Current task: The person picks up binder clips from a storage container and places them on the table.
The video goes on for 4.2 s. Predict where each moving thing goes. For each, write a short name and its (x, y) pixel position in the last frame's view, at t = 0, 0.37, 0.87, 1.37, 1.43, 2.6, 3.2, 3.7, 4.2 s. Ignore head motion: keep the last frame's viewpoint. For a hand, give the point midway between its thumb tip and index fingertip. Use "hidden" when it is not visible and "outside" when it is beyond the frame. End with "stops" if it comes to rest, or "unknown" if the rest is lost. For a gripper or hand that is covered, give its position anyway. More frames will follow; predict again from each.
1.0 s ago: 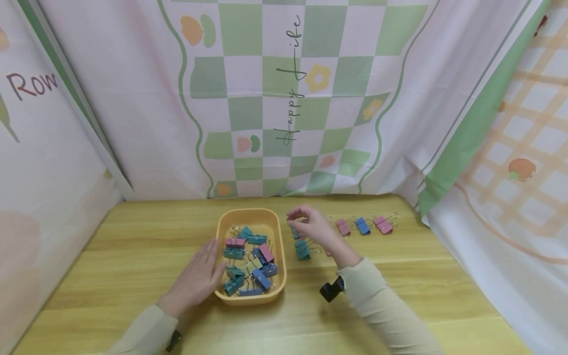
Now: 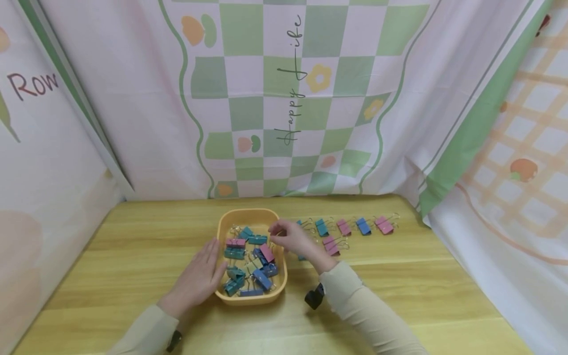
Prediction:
pink binder clip: (267, 253) (267, 253) (266, 254) (267, 253) (268, 253) (296, 230) (329, 225) (349, 229) (354, 239)
right hand: (281, 236) (278, 239) (277, 242) (278, 242) (279, 241) (314, 215) (350, 210) (372, 215) (377, 224)

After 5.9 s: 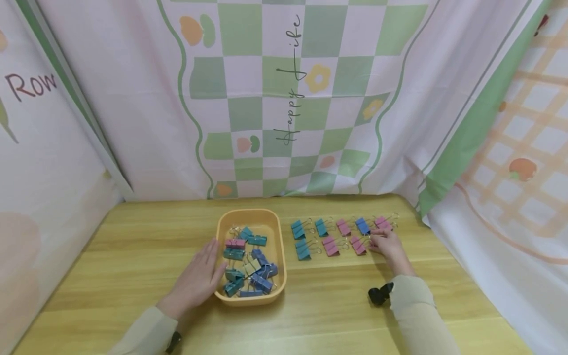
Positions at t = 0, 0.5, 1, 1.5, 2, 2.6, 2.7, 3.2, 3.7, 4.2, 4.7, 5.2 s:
right hand: (383, 236) (386, 231) (380, 214) (352, 202) (323, 204) (290, 212) (284, 215) (263, 231) (251, 246) (251, 256) (255, 258) (260, 255)

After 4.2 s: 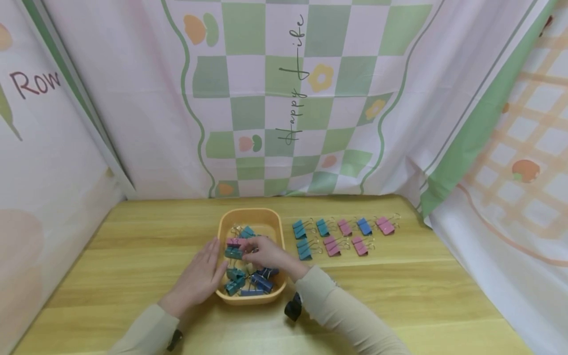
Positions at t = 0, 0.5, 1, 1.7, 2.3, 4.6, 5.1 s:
yellow binder clip: (251, 267) (252, 267) (254, 263) (252, 250) (280, 229) (384, 238) (382, 244)
right hand: (253, 255) (257, 258) (262, 254) (274, 237) (302, 216) (412, 229) (407, 233)

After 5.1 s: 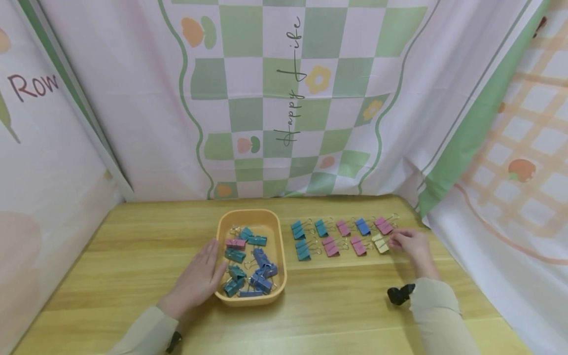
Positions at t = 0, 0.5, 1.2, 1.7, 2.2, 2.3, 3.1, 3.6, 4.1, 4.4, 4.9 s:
right hand: (405, 233) (404, 234) (406, 219) (382, 200) (348, 195) (337, 197) (291, 220) (271, 239) (262, 249) (260, 252) (260, 254)

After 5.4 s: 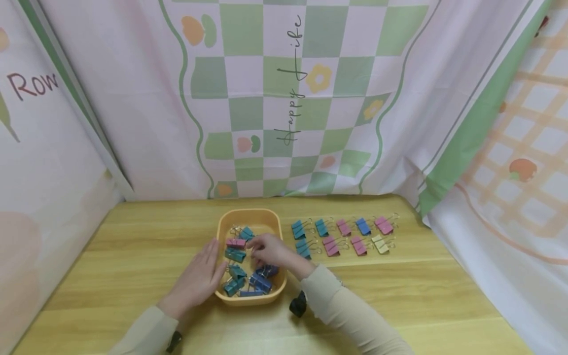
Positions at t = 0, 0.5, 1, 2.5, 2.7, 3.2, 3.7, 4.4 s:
blue binder clip: (258, 253) (257, 252) (275, 239) (362, 212) (374, 214) (392, 223) (400, 234) (400, 242)
right hand: (261, 251) (269, 238) (289, 224) (386, 200) (398, 202) (419, 213) (425, 225) (424, 233)

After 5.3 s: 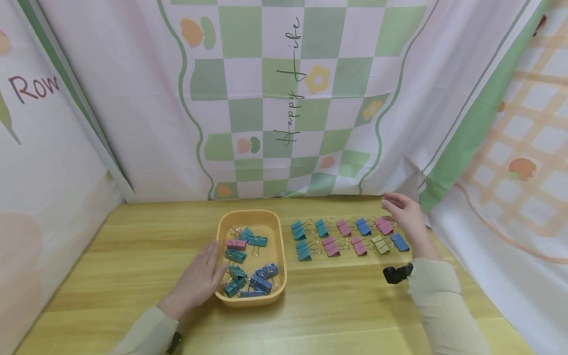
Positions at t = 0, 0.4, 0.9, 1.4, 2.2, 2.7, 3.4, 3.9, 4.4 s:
right hand: (395, 196) (360, 191) (323, 201) (286, 220) (248, 260) (244, 269) stops

